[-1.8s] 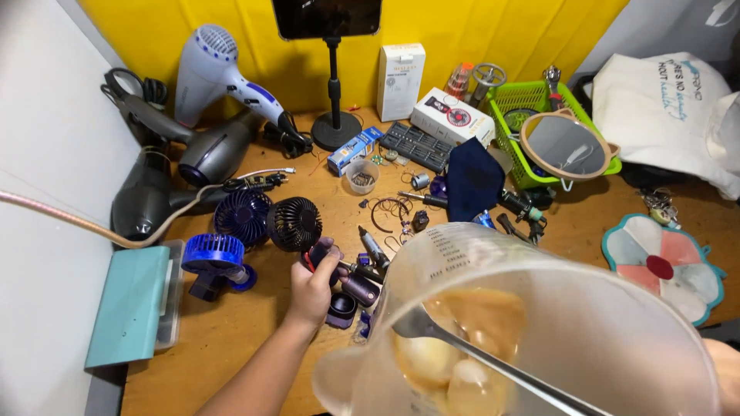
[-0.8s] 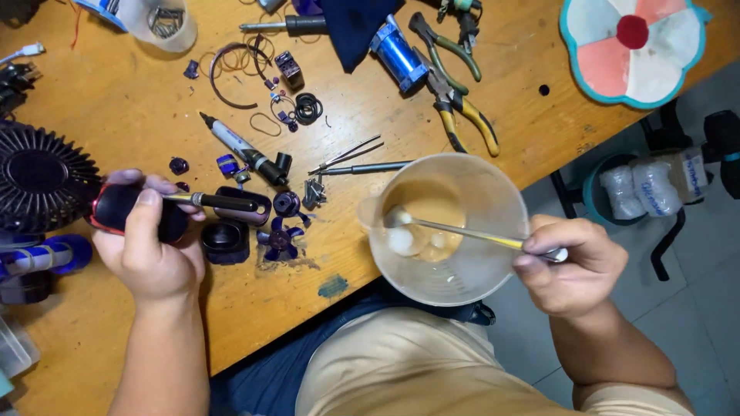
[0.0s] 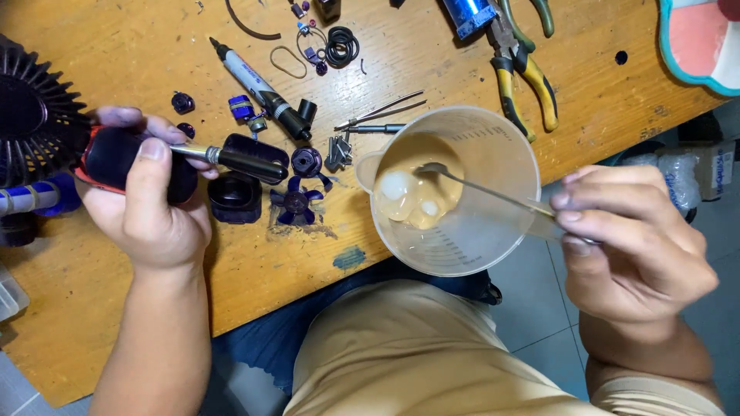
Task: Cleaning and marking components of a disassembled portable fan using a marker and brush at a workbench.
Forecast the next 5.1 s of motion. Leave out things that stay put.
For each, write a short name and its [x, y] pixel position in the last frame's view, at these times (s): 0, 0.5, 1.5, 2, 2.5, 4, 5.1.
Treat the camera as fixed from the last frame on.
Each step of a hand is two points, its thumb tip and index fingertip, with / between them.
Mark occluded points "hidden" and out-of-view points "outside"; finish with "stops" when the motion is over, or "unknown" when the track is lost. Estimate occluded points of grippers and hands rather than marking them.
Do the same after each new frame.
translucent plastic measuring jug: [451, 191] [451, 191] [451, 191] [451, 191] [451, 191] [730, 58] hidden
long metal spoon: [503, 199] [508, 206] [541, 170] [586, 186] hidden outside hidden
black and red handheld fan: [69, 139] [80, 141] [87, 143] [105, 149] [103, 154] [60, 133] [105, 107]
black-handled brush with purple bristles: [220, 157] [222, 158] [225, 159] [226, 161] [222, 168] [233, 163] [248, 167]
left hand: [154, 145]/[131, 119] [156, 147]/[131, 120] [160, 148]/[136, 121] [164, 147]/[141, 122] [161, 160]/[139, 133] [174, 151]/[155, 126] [177, 136]/[183, 102]
right hand: [570, 230]/[560, 218] [571, 203]/[584, 188] [623, 106]/[623, 96] [680, 147]/[673, 131] outside outside [443, 151]/[453, 76]

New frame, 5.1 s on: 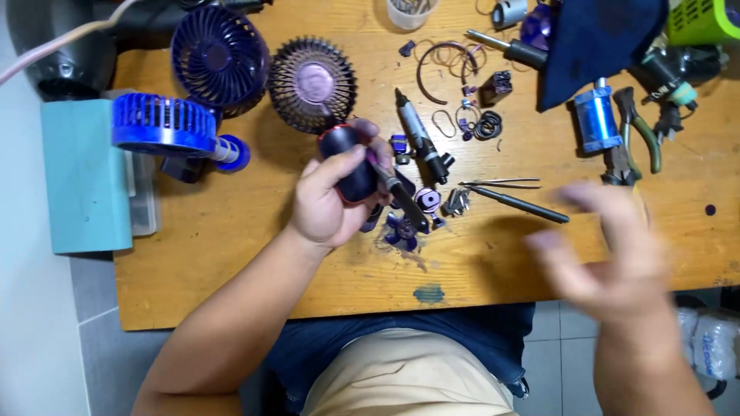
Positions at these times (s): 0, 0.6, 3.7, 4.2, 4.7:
black and red handheld fan: [324, 113] [366, 128] [391, 120] [388, 125] [386, 138]
black-handled brush with purple bristles: [395, 188] [453, 192] hidden hidden [569, 313]
left hand: [360, 149]/[373, 127] [379, 157]/[402, 145] [398, 155]/[404, 190] [397, 158]/[405, 193] [388, 165]/[412, 180]
right hand: [546, 232]/[580, 178] [435, 208]/[426, 178] unknown

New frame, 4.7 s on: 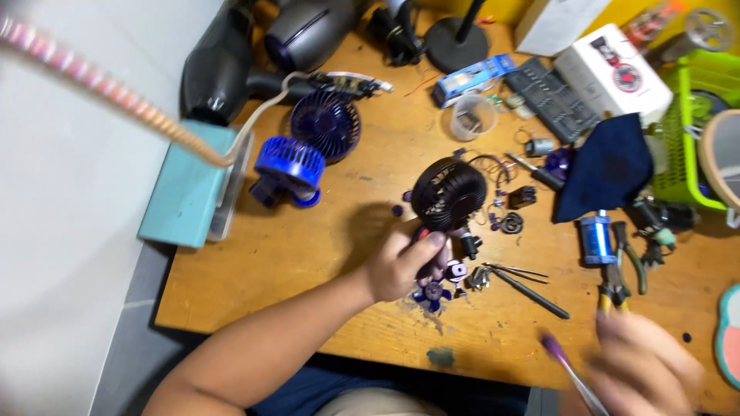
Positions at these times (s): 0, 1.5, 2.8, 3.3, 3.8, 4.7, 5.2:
black-handled brush with purple bristles: [576, 378] [479, 282] [468, 285] [480, 281] [484, 283] [480, 283] [482, 293]
left hand: [442, 232]/[455, 248] [427, 226]/[449, 256] [431, 229]/[446, 253] [430, 229]/[444, 243] [440, 234]/[450, 246] [424, 230]/[443, 230] [426, 232]/[446, 228]
right hand: [576, 399]/[573, 352] [459, 297]/[450, 277] [451, 297]/[444, 278] [461, 284]/[458, 269] [462, 292]/[453, 271] [461, 288]/[449, 272] [466, 298]/[454, 279]

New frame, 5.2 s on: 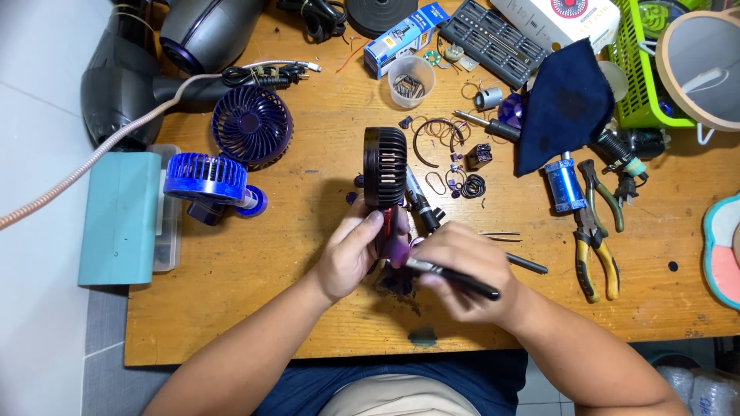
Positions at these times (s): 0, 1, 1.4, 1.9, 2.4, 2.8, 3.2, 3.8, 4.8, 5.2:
black-handled brush with purple bristles: [441, 272] [455, 265] [451, 251] [430, 281] [448, 262] [436, 272] [433, 283] [422, 282] [432, 281] [440, 272]
left hand: [379, 216]/[401, 207] [380, 219]/[399, 200] [381, 221]/[404, 205] [379, 215]/[402, 202] [379, 216]/[407, 215] [379, 212]/[410, 227] [382, 216]/[408, 218] [380, 209]/[409, 234] [369, 201]/[404, 236] [372, 203]/[405, 237]
right hand: [424, 281]/[411, 262] [429, 272]/[419, 251] [427, 264]/[418, 245] [414, 286]/[400, 274] [426, 277]/[413, 261] [418, 280]/[405, 265] [417, 289]/[404, 273] [406, 286]/[392, 270] [412, 288]/[398, 272] [419, 280]/[405, 263]

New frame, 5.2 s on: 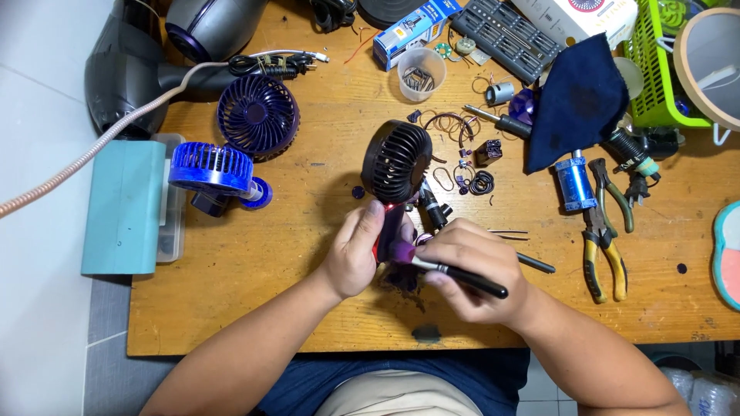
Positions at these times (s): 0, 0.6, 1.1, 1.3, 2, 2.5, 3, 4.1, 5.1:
black-handled brush with purple bristles: [449, 270] [438, 278] [462, 246] [462, 259] [467, 259] [456, 263] [460, 252] [438, 268] [439, 266]
left hand: [379, 198]/[412, 234] [376, 195]/[413, 237] [374, 196]/[424, 224] [374, 194]/[425, 219] [381, 193]/[422, 237] [380, 191]/[420, 235] [382, 190]/[419, 237] [364, 196]/[411, 221] [368, 195]/[421, 221]
right hand: [426, 277]/[413, 261] [423, 281]/[410, 266] [440, 258]/[430, 240] [440, 263]/[429, 247] [441, 264]/[427, 251] [434, 268]/[422, 252] [432, 265]/[422, 249] [430, 276]/[412, 256] [428, 269]/[412, 255]

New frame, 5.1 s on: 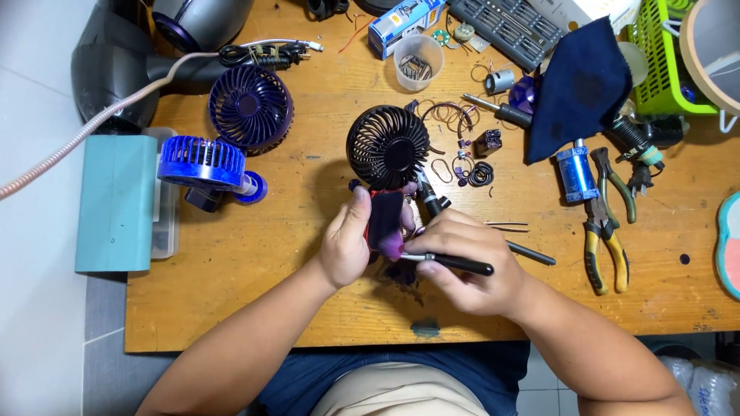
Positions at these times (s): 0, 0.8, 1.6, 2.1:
black-handled brush with purple bristles: [435, 258] [468, 228] [425, 265] [456, 239]
left hand: [362, 186]/[417, 212] [360, 182]/[414, 223] [380, 195]/[418, 191] [391, 199]/[411, 193]
right hand: [423, 261]/[408, 247] [447, 236]/[434, 224] [414, 268]/[402, 253] [438, 250]/[424, 231]

